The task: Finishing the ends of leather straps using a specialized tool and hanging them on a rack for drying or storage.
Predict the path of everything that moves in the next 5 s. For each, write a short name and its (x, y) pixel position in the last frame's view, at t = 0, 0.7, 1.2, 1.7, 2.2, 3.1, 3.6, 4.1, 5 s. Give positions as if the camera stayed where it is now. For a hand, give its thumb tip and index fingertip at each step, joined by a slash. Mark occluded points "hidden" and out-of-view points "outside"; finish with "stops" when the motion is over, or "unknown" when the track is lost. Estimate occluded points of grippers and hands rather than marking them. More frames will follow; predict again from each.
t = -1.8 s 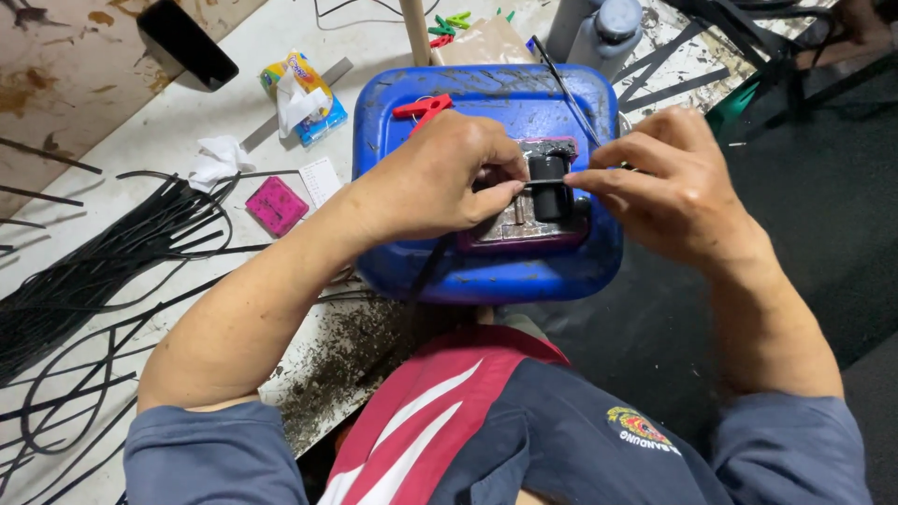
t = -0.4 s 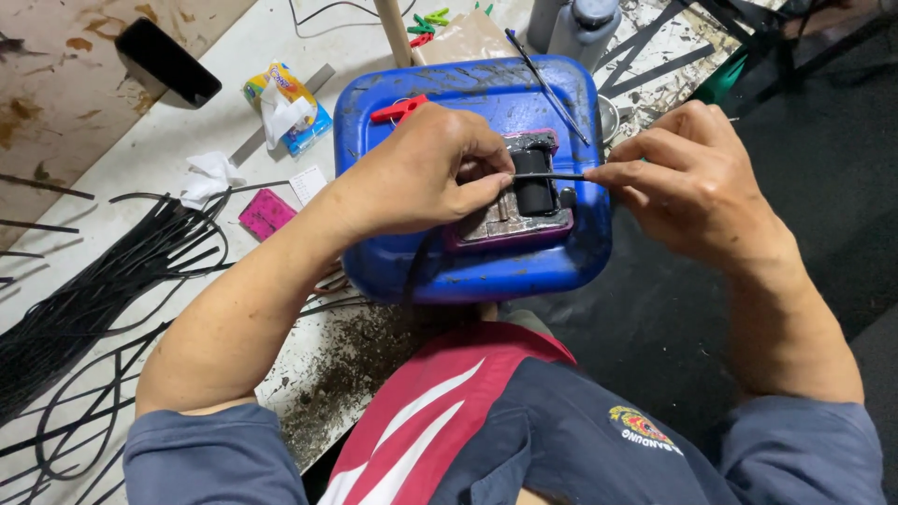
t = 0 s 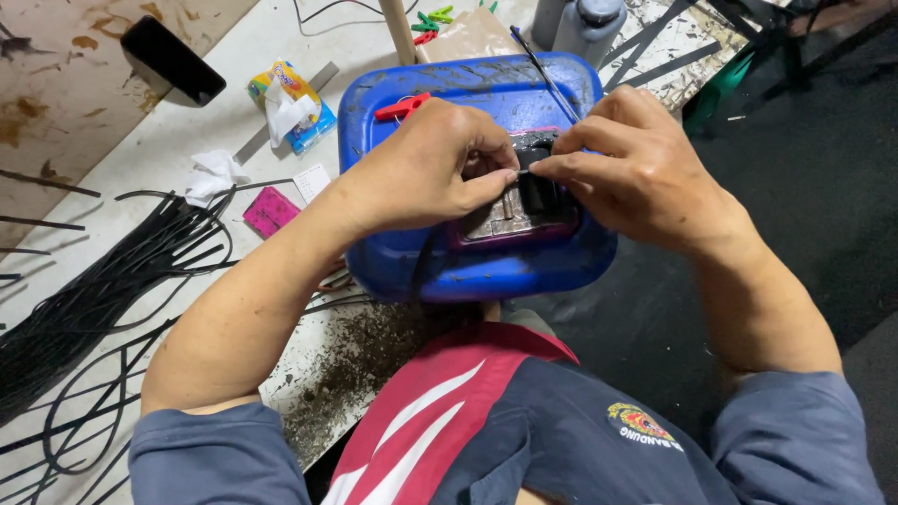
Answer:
black leather strap: (523, 173) (539, 166) (545, 174) (538, 172) (558, 172) (546, 187) (518, 182) (539, 178) (532, 175)
left hand: (510, 177)/(508, 185) (499, 174)/(500, 186) (510, 176)/(501, 187) (506, 171)/(497, 185) (508, 173)/(507, 182) (509, 184)/(496, 192) (486, 185)/(469, 195) (497, 176)/(491, 185) (506, 177)/(501, 185)
right hand: (559, 169)/(537, 168) (590, 151)/(568, 160) (601, 164)/(579, 172) (585, 174)/(569, 172) (603, 175)/(606, 172) (585, 189)/(585, 180) (558, 178)/(552, 173) (575, 175)/(570, 177) (566, 173)/(550, 174)

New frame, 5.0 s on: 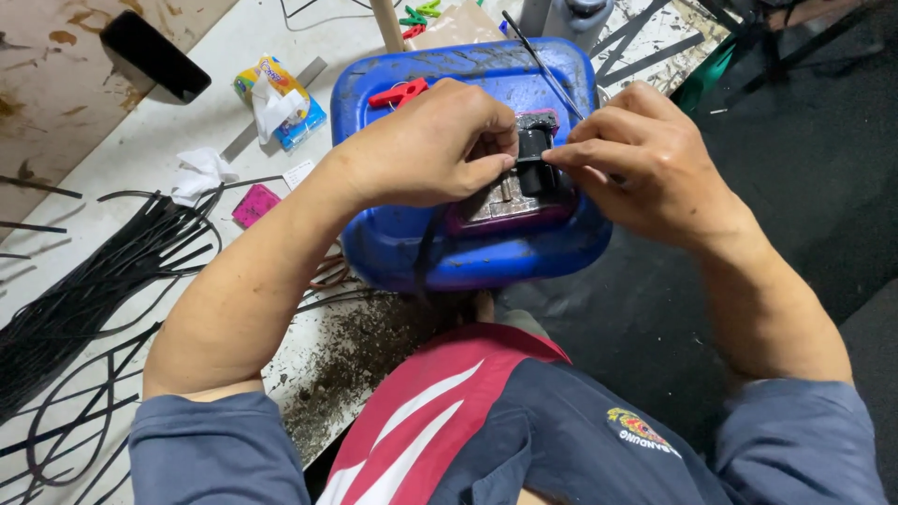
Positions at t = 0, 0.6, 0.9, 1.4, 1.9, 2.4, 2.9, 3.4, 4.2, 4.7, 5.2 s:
black leather strap: (529, 160) (534, 161) (538, 159) (546, 157) stops
right hand: (563, 158)/(547, 159) (577, 158)/(558, 157) (577, 157)/(565, 155) (589, 154)/(577, 154) (590, 152)/(585, 150) (587, 156)/(587, 153) (588, 153)/(592, 150) (584, 153)/(592, 151) (571, 155)/(574, 150) stops

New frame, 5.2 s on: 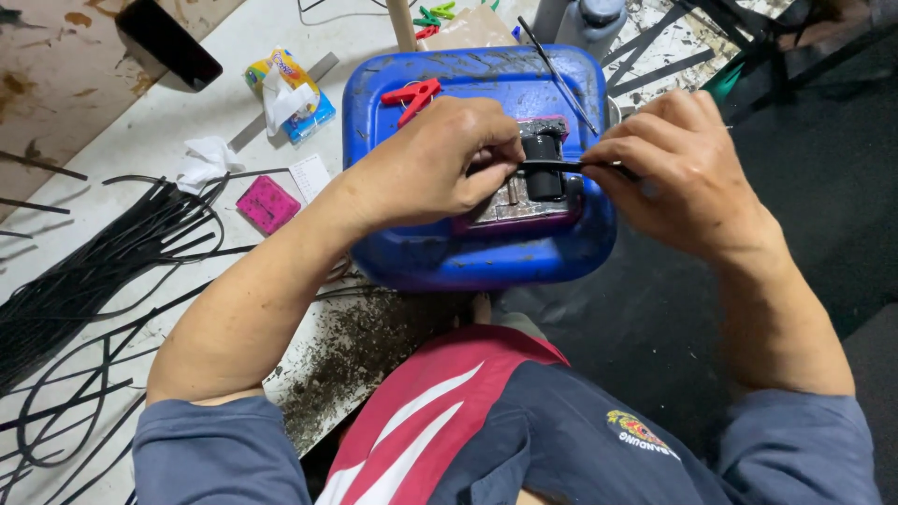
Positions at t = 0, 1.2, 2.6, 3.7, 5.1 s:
black leather strap: (554, 164) (579, 167) (673, 249) outside outside
left hand: (508, 167)/(511, 169) (527, 186)/(571, 158) (678, 255)/(666, 260) outside outside
right hand: (579, 163)/(587, 159) (592, 162)/(608, 164) (678, 244)/(685, 246) outside outside

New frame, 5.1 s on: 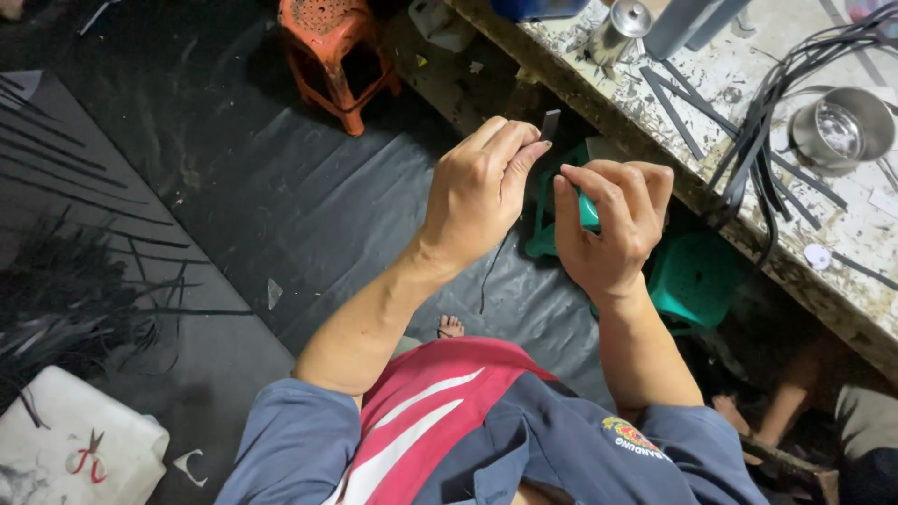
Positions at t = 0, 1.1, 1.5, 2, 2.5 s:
black leather strap: (508, 233) (468, 382) (460, 414) (343, 448) (142, 504)
left hand: (543, 144)/(537, 148) (509, 323)/(500, 320) (486, 341)/(475, 339) (374, 368)/(372, 364) (145, 414)/(142, 410)
right hand: (562, 172)/(566, 167) (541, 345)/(543, 344) (518, 363)/(521, 360) (399, 413)/(409, 401) outside

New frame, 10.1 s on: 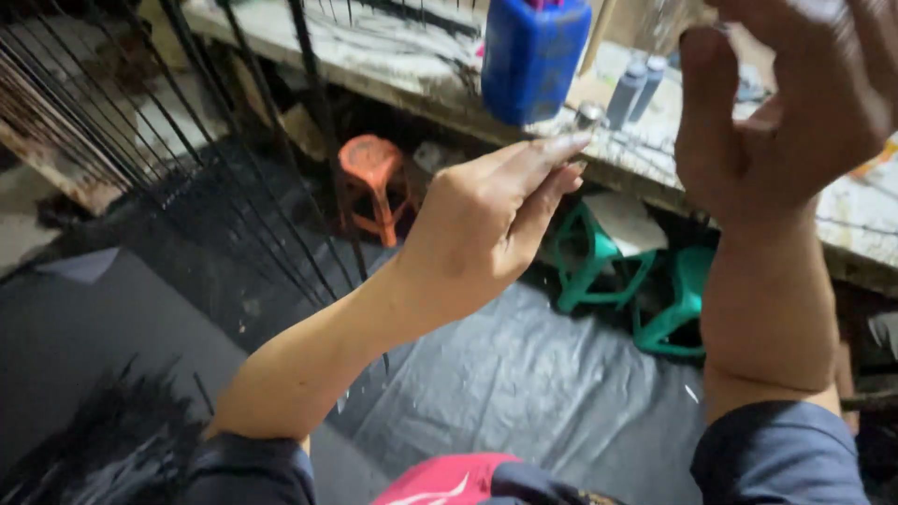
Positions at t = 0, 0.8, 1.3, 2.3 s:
left hand: (571, 182)/(587, 143) (686, 258)/(689, 252) (669, 209)/(674, 206) (528, 109)/(526, 115)
right hand: (683, 102)/(698, 27) (752, 244)/(744, 239) (702, 201)/(698, 197) (531, 82)/(527, 76)

